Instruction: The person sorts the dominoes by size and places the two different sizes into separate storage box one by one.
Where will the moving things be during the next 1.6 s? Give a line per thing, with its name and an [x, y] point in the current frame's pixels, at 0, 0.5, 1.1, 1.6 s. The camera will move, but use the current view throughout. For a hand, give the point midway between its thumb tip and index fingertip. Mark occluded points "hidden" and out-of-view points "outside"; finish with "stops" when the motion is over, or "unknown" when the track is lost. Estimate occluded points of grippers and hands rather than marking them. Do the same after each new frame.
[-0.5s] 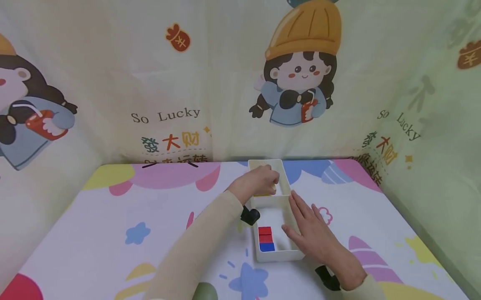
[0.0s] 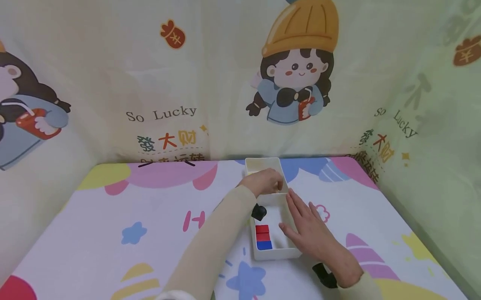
small pale wooden domino: [279, 185] [276, 185] [273, 188] [270, 189]

